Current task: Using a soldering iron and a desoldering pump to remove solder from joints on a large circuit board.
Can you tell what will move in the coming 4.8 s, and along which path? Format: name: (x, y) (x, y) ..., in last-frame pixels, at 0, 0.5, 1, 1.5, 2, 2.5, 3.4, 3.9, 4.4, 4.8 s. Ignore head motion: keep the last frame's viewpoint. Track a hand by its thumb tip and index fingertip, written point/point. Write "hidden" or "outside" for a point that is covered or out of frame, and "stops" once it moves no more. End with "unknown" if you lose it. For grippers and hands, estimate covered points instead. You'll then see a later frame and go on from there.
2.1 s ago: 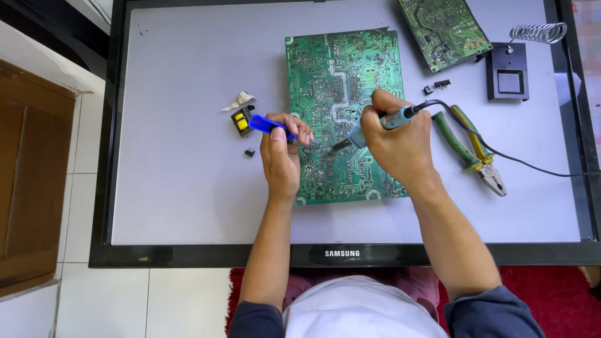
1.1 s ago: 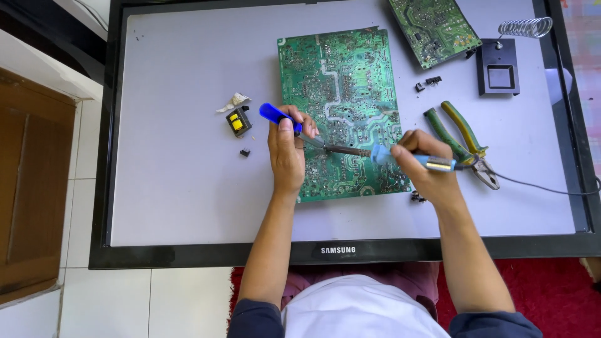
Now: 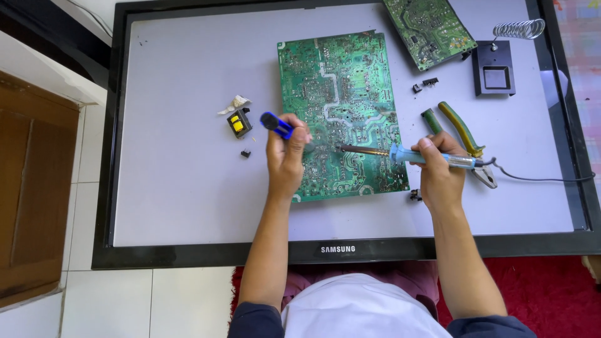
light blue soldering iron: (404, 155) (390, 137) (368, 136) (382, 115) (396, 133) (383, 126) (386, 135) (380, 176) (399, 175) (406, 161)
blue desoldering pump: (288, 132) (283, 150) (288, 133) (273, 134) (279, 139) (279, 139) (277, 137) (295, 128) (307, 127) (292, 127)
left hand: (302, 131)/(304, 129) (256, 146)/(294, 161) (287, 130)/(303, 135) (266, 130)/(288, 132) (273, 137)/(294, 141) (274, 137)/(294, 142) (270, 134)/(291, 138) (287, 123)/(307, 129) (307, 128)/(321, 130) (305, 128)/(310, 128)
right hand: (422, 137)/(425, 157) (403, 116)/(411, 135) (365, 127)/(385, 141) (393, 90)/(397, 108) (414, 110)/(422, 130) (389, 109)/(404, 123) (396, 120)/(402, 138) (384, 171)/(398, 192) (410, 165)/(424, 189) (424, 145)/(431, 166)

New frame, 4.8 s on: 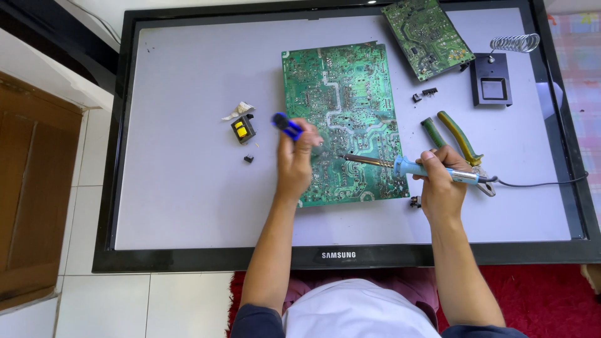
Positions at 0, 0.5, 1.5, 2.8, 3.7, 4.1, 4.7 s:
light blue soldering iron: (407, 167) (389, 158) (385, 158) (345, 126) (403, 180) (412, 173) (397, 157)
blue desoldering pump: (296, 132) (282, 155) (283, 146) (268, 136) (302, 135) (309, 136) (294, 148)
left hand: (309, 134)/(314, 133) (250, 156)/(294, 166) (278, 144)/(298, 150) (257, 131)/(277, 134) (296, 132)/(314, 134) (309, 137)/(324, 141) (297, 154)/(309, 156)
right hand: (425, 152)/(431, 172) (404, 141)/(409, 162) (400, 139)/(406, 162) (341, 116)/(350, 123) (408, 177)/(416, 188) (425, 166)/(433, 181) (416, 138)/(416, 155)

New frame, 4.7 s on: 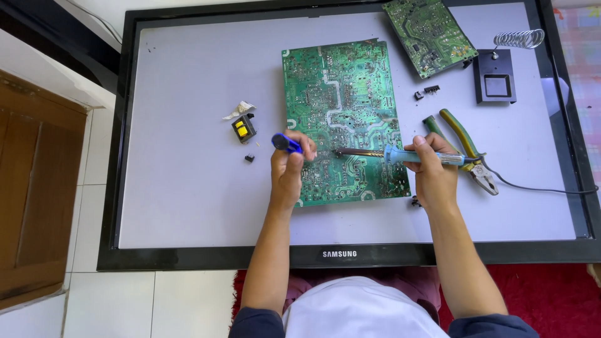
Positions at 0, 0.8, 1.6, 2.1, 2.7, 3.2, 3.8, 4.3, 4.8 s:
light blue soldering iron: (398, 156) (389, 154) (359, 201) (397, 169) (388, 164) (365, 134) (364, 141) (380, 183) (396, 178)
blue desoldering pump: (293, 147) (292, 147) (287, 144) (285, 148) (277, 151) (278, 147) (281, 130) (303, 119) (308, 122)
left hand: (296, 153)/(309, 155) (291, 145)/(308, 160) (286, 142)/(304, 150) (281, 145)/(298, 152) (273, 146)/(292, 156) (271, 144)/(290, 144) (272, 124)/(293, 130) (299, 114)/(317, 123) (306, 119)/(323, 129)
right hand: (417, 136)/(417, 154) (394, 154)/(402, 158) (362, 213)/(366, 221) (411, 160)/(416, 179) (398, 154)/(405, 170) (375, 115)/(381, 127) (372, 126)/(380, 139) (381, 192)/(385, 193) (404, 175)/(412, 191)

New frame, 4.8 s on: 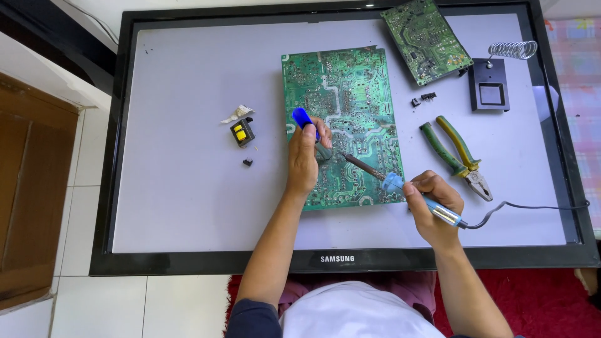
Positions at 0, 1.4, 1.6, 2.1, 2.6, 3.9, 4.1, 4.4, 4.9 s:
light blue soldering iron: (396, 186) (393, 161) (393, 166) (390, 179) (392, 126) (323, 95) (322, 96) (327, 101) (359, 112)
blue desoldering pump: (310, 130) (293, 147) (292, 141) (290, 142) (275, 141) stops
left hand: (308, 127)/(325, 136) (293, 143)/(305, 160) (294, 142)/(305, 154) (291, 143)/(304, 154) (275, 138)/(292, 151) (269, 139)/(287, 149) stops
right hand: (404, 183)/(412, 199) (402, 151)/(411, 161) (398, 161)/(408, 168) (399, 172)/(407, 188) (393, 116)/(402, 121) (314, 79)/(332, 77) (311, 82)/(326, 80) (313, 87)/(332, 89) (361, 91)/(361, 104)

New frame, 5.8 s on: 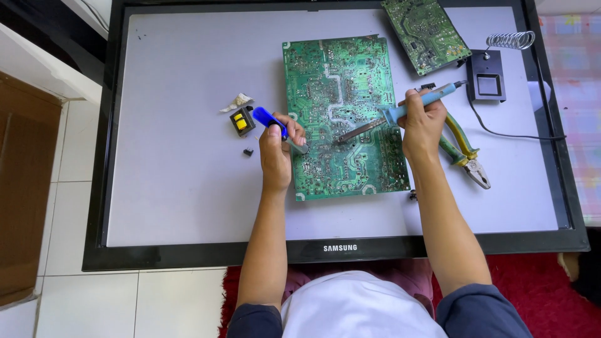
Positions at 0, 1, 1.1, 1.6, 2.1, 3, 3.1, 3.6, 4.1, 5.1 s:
light blue soldering iron: (397, 113) (390, 122) (394, 124) (384, 127) (377, 123) (341, 115) (356, 113) (391, 138) (404, 135) (384, 127)
blue desoldering pump: (279, 129) (278, 129) (279, 130) (278, 130) (279, 130) (273, 128) (276, 128) (287, 127) (306, 126) (292, 140)
left hand: (276, 124)/(294, 136) (275, 124)/(293, 137) (274, 124)/(293, 136) (275, 125)/(293, 136) (275, 124)/(293, 136) (265, 122)/(283, 128) (267, 122)/(285, 127) (281, 122)/(298, 127) (323, 138)/(320, 128) (286, 131)/(302, 153)
right hand: (410, 93)/(409, 102) (403, 102)/(403, 114) (408, 102)/(407, 114) (396, 108)/(397, 118) (382, 106)/(387, 116) (335, 106)/(348, 114) (355, 96)/(363, 109) (397, 122)/(403, 133) (413, 118)/(417, 131) (392, 110)/(395, 121)

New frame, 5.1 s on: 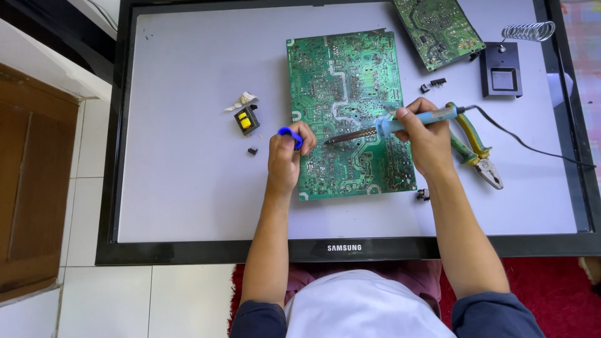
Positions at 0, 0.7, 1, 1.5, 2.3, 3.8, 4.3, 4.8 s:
light blue soldering iron: (391, 126) (378, 112) (360, 110) (346, 127) (371, 118) (391, 178) (402, 163) (400, 162)
blue desoldering pump: (294, 140) (281, 132) (282, 133) (286, 134) (268, 129) (301, 128) (289, 124) (287, 142)
left hand: (288, 132)/(305, 153) (282, 128)/(298, 142) (283, 130)/(299, 142) (284, 130)/(302, 143) (256, 122)/(276, 129) (293, 123)/(313, 132) (309, 126)/(311, 127) (263, 137)/(297, 156)
right hand: (399, 108)/(402, 119) (383, 105)/(382, 101) (363, 106)/(366, 104) (342, 131)/(349, 135) (371, 112)/(383, 113) (396, 180)/(397, 178) (411, 158)/(407, 157) (415, 148)/(408, 156)

